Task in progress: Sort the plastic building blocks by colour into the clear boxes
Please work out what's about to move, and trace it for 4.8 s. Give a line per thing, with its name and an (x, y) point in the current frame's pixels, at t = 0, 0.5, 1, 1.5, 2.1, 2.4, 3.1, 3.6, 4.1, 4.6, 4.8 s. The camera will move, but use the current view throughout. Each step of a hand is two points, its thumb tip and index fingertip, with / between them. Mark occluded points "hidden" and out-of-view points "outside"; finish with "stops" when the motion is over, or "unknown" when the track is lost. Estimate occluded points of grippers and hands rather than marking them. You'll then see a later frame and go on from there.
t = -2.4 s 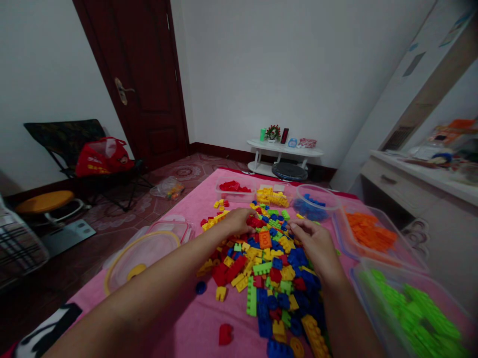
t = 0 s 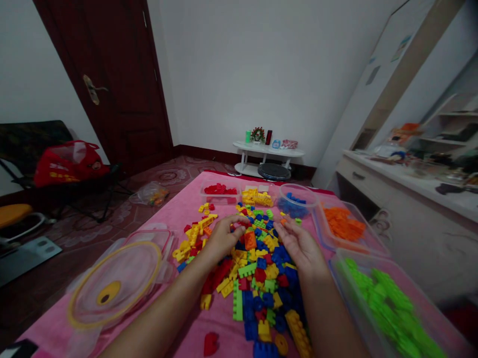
bunch of small yellow blocks: hidden hidden hidden hidden (271, 271) (264, 262) (263, 256) (261, 243) (267, 235) (261, 234) (260, 235)
left hand: (244, 228)/(248, 222) (251, 239)/(258, 233) (263, 254)/(268, 237) (246, 253)/(255, 241) (252, 260)/(263, 248) (246, 252)/(262, 245) (247, 254)/(254, 245) (249, 254)/(248, 240) (247, 230)/(247, 230) (241, 216)/(249, 217) (246, 221)/(253, 220)
right hand: (285, 222)/(290, 216) (336, 224)/(346, 223) (333, 217)/(332, 211) (267, 244)/(264, 234) (276, 282)/(266, 268) (263, 265)/(263, 260) (263, 265)/(261, 256) (260, 248)/(262, 245) (264, 222)/(263, 225) (260, 222)/(260, 221) (261, 221)/(261, 215)

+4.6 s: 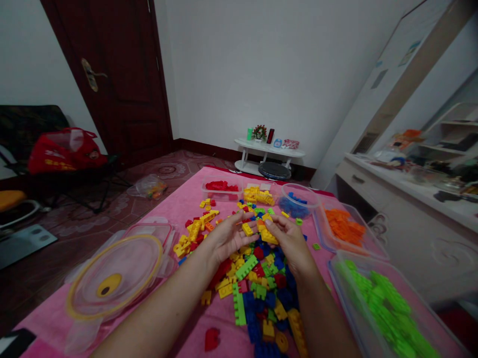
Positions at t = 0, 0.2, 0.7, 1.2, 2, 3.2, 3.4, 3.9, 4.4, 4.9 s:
long yellow block: (297, 332) (297, 332) (297, 332) (297, 332) (297, 332) (297, 332) (304, 344) (267, 248) hidden hidden
left hand: (246, 213)/(254, 215) (251, 218)/(258, 218) (247, 214)/(254, 216) (252, 220)/(260, 218) (251, 214)/(264, 224) (292, 225)/(294, 218) (313, 348)/(327, 335) (262, 253)/(267, 240) (203, 223)/(199, 216) (204, 229)/(207, 217)
right hand: (265, 220)/(264, 219) (266, 219)/(265, 213) (268, 222)/(270, 227) (268, 221)/(267, 217) (267, 218)/(263, 218) (309, 208)/(302, 208) (312, 208)/(304, 208) (277, 218)/(274, 220) (262, 225)/(257, 229) (257, 228)/(251, 231)

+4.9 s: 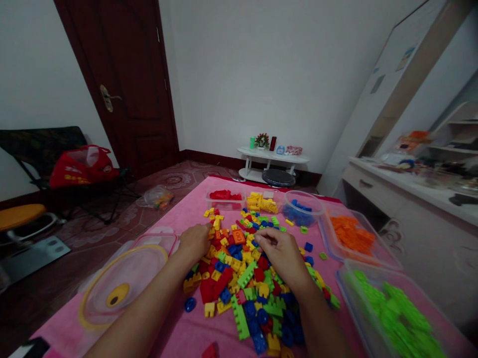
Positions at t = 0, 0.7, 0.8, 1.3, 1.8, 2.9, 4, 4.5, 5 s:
long yellow block: hidden (246, 219) (251, 217) (255, 234) (258, 231) (261, 192) hidden hidden hidden
square orange block: (238, 237) hidden hidden hidden hidden hidden (269, 236) (282, 227) (278, 230)
left hand: (207, 238)/(210, 227) (257, 227)/(255, 217) (262, 224)/(261, 218) (261, 221)/(266, 241) (256, 220)/(259, 229) (258, 179)/(259, 183) (259, 246)/(266, 223) (244, 291)/(237, 248) (219, 238)/(227, 233)
right hand: (259, 237)/(253, 241) (255, 234)/(257, 217) (256, 235)/(260, 214) (258, 235)/(259, 219) (267, 230)/(272, 227) (301, 216)/(297, 217) (259, 232)/(258, 232) (276, 225)/(276, 222) (272, 227)/(272, 229)

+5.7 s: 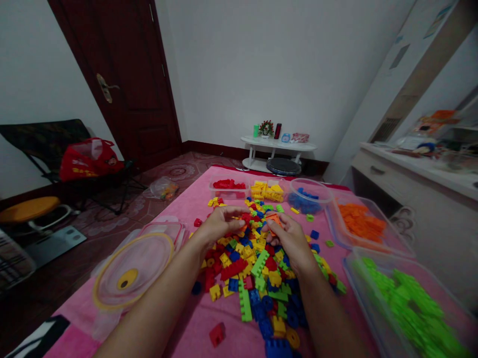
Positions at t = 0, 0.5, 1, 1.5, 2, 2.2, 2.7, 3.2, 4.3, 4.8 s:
square orange block: (276, 223) (279, 230) (279, 239) (288, 229) (289, 227) (287, 227) (310, 226) hidden hidden hidden
narrow orange block: (242, 228) (254, 231) (278, 238) (277, 219) (277, 220) (275, 220) (303, 213) hidden hidden hidden
small red block: (246, 218) (256, 221) (270, 222) (225, 201) hidden hidden hidden hidden hidden hidden
left hand: (246, 223)/(249, 212) (252, 223)/(259, 220) (266, 226)/(271, 217) (225, 207)/(227, 197) (218, 221)/(223, 216) (219, 220)/(224, 214) (254, 238)/(253, 228) (252, 239)/(252, 229) (230, 272)/(235, 266) (246, 226)/(248, 223)
right hand: (268, 218)/(267, 217) (266, 222)/(265, 224) (272, 219)/(269, 218) (290, 211)/(283, 209) (294, 211)/(288, 209) (294, 210)/(286, 209) (317, 211)/(319, 209) unknown

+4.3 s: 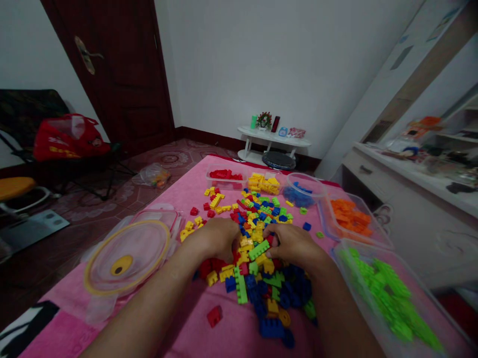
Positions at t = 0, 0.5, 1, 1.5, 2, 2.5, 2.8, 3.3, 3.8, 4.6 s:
handful of red blocks: hidden (243, 224) (235, 213) (250, 219) (236, 189) hidden hidden hidden hidden hidden
left hand: (228, 260)/(233, 254) (246, 216)/(248, 213) (239, 200)/(246, 205) (251, 207)/(254, 203) (238, 182)/(240, 180) (249, 170)/(247, 168) (271, 230)/(277, 210) (238, 228)/(248, 223) (256, 226)/(265, 216) (262, 200)/(269, 211)
right hand: (271, 255)/(266, 240) (268, 228)/(266, 220) (266, 231)/(262, 225) (260, 216)/(262, 211) (280, 203)/(278, 204) (283, 208)/(280, 207) (281, 236)/(280, 224) (267, 239)/(267, 216) (261, 238)/(258, 222) (263, 220)/(263, 204)

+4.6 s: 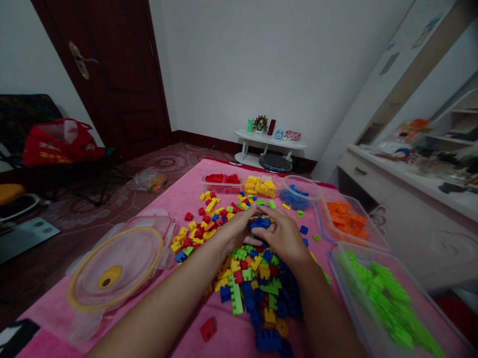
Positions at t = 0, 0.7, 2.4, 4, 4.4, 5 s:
bunch of blue blocks: (259, 225) (238, 213) hidden hidden hidden hidden
bunch of small green blocks: hidden hidden hidden (277, 216) (304, 230) (286, 240)
left hand: (258, 204)/(265, 215) (238, 200)/(246, 201) (248, 200)/(253, 196) (257, 218)/(260, 210) (259, 241)/(266, 236) (259, 216)/(261, 209)
right hand: (259, 225)/(258, 208) (273, 239)/(276, 237) (313, 171)/(303, 170) (264, 216)/(263, 215) (293, 235)/(292, 236) (283, 250)/(279, 248)

